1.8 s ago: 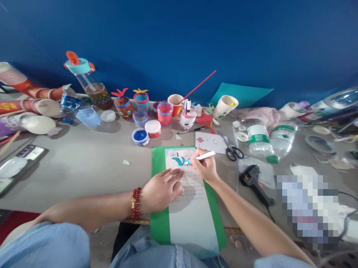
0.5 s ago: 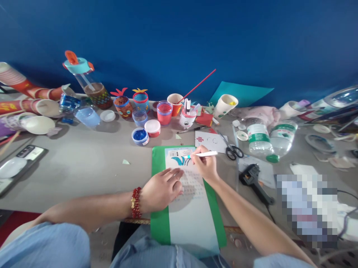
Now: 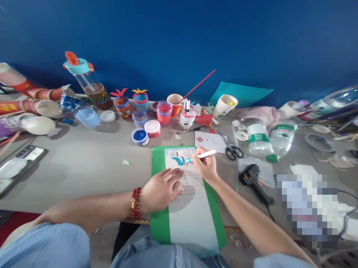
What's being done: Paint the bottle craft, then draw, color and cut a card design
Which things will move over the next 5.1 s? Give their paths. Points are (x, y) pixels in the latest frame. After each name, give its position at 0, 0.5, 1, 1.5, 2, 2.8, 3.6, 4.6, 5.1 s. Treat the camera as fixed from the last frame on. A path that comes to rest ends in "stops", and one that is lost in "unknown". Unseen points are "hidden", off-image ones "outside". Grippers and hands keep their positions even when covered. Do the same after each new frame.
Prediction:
white marker with teal tip: (201, 156) (201, 155) (201, 156) (201, 156) (201, 157) (202, 154) (201, 155) (205, 155) (209, 158)

